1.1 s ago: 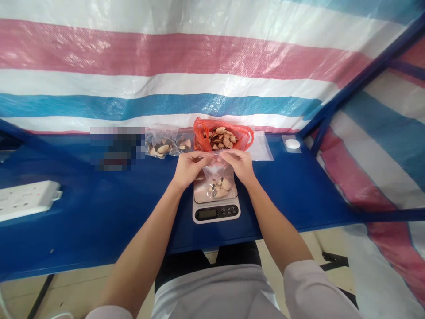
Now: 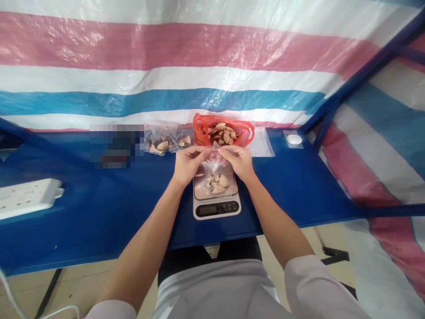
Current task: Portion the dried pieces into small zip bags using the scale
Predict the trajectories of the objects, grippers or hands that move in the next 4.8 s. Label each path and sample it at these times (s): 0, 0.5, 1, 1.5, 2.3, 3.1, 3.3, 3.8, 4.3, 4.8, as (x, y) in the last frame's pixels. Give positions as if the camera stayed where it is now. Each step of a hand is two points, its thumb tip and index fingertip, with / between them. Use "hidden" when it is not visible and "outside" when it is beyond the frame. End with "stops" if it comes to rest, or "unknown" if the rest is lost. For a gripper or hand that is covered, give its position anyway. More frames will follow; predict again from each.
clear zip bag filled with dried pieces: (214, 175) (212, 173) (213, 175) (208, 169) (174, 137) (177, 139) (172, 138) (170, 136) (169, 136) (182, 139)
left hand: (213, 151)/(211, 152) (211, 149)/(209, 149) (213, 152)/(211, 153) (202, 145)/(201, 147) (145, 127)/(153, 126) (163, 149)/(168, 141) (164, 151)/(169, 143) (162, 152)/(166, 140) (162, 149)/(167, 137) (170, 157)/(173, 145)
right hand: (218, 150)/(217, 150) (221, 148)/(219, 150) (221, 150)/(217, 152) (222, 147)/(218, 148) (176, 127)/(175, 128) (184, 127)/(179, 114) (172, 150)/(167, 136) (175, 150)/(167, 139) (174, 150)/(166, 139) (195, 153)/(185, 145)

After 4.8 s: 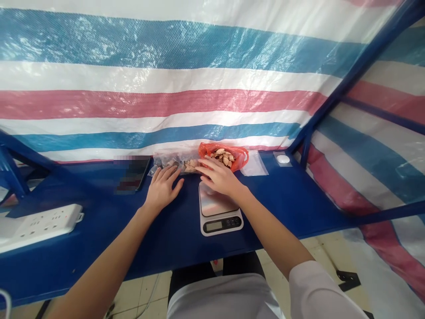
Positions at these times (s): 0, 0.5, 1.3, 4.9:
left hand: (181, 179)/(183, 169) (195, 185)/(195, 176) (196, 188)/(195, 177) unknown
right hand: (203, 175)/(194, 168) (248, 180)/(244, 173) (245, 184)/(242, 176) (132, 168)/(130, 157)

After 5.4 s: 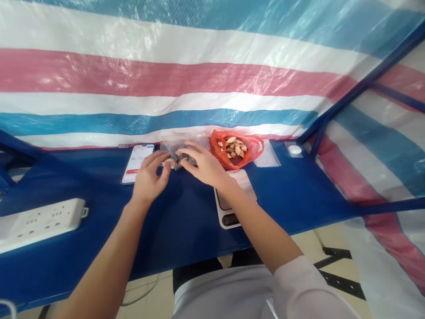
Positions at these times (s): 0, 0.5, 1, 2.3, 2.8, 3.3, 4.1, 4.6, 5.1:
small clear zip bag: (268, 155) (268, 155) (268, 155) (268, 153) (267, 154) (276, 155) (256, 155) (237, 152) (221, 163)
left hand: (169, 162)/(171, 155) (207, 171)/(206, 161) (208, 179)/(206, 166) (209, 180)/(206, 168) (208, 180)/(206, 169) (212, 177)/(211, 170) (236, 152)/(238, 154) (230, 151)/(220, 141) (215, 155)/(214, 142)
right hand: (184, 161)/(175, 152) (259, 166)/(252, 160) (259, 172)/(257, 163) (262, 165)/(257, 164) (269, 162)/(265, 159) (289, 150)/(281, 148) (269, 152)/(268, 152) (266, 147)/(255, 152) (230, 146)/(227, 146)

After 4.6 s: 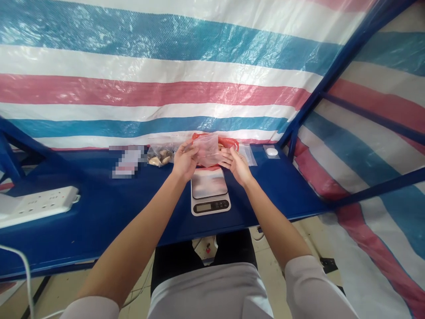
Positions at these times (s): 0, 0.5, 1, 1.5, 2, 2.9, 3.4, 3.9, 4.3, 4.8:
small clear zip bag: (206, 150) (192, 158) (188, 164) (201, 162) (203, 167) (201, 166) (204, 158) (195, 163) (197, 168) (202, 165)
left hand: (200, 148)/(192, 141) (186, 151)/(189, 142) (187, 156)/(191, 151) (202, 158)/(203, 153) (203, 153)/(203, 161) (200, 153)/(199, 155) (206, 173)/(196, 142) (187, 172)/(192, 151) (199, 181)/(196, 151) (211, 175)/(202, 145)
right hand: (228, 145)/(222, 150) (198, 144)/(197, 145) (193, 158)/(194, 155) (207, 156)/(204, 152) (204, 159)/(202, 157) (204, 156)/(203, 156) (209, 151)/(208, 151) (201, 161)/(201, 162) (202, 164)/(199, 166) (203, 161)/(202, 164)

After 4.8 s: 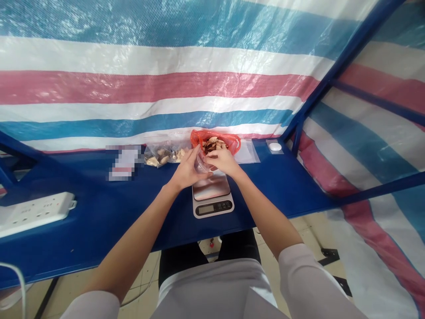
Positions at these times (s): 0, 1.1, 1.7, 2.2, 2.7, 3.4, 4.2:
small clear zip bag: (202, 165) (200, 162) (200, 157) stops
left hand: (212, 175)/(202, 144) (214, 167)/(205, 147) (210, 160)/(202, 145) (204, 159)/(196, 146) stops
right hand: (203, 161)/(202, 163) (199, 159)/(198, 162) (210, 146)/(207, 148) (218, 148)/(213, 147) (212, 153)/(208, 154) stops

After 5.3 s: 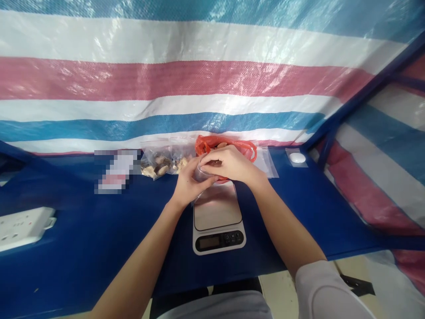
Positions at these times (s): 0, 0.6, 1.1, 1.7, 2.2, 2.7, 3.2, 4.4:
small clear zip bag: (202, 176) (199, 171) (199, 171) (200, 171) (199, 170) (200, 170) (204, 172) (196, 170)
pale dried slice: hidden hidden hidden hidden (230, 156) (228, 154) (215, 163) hidden
left hand: (219, 176)/(212, 158) (212, 175)/(201, 153) (211, 175)/(202, 154) (212, 175)/(202, 154) (212, 175)/(203, 154) (213, 174)/(204, 154) (217, 177)/(209, 155) (208, 173)/(198, 152)
right hand: (204, 166)/(199, 168) (232, 153)/(226, 153) (229, 156)/(222, 153) (231, 158)/(224, 155) (231, 158)/(224, 154) (230, 157)/(224, 154) (216, 164)/(210, 161) (232, 157)/(225, 154)

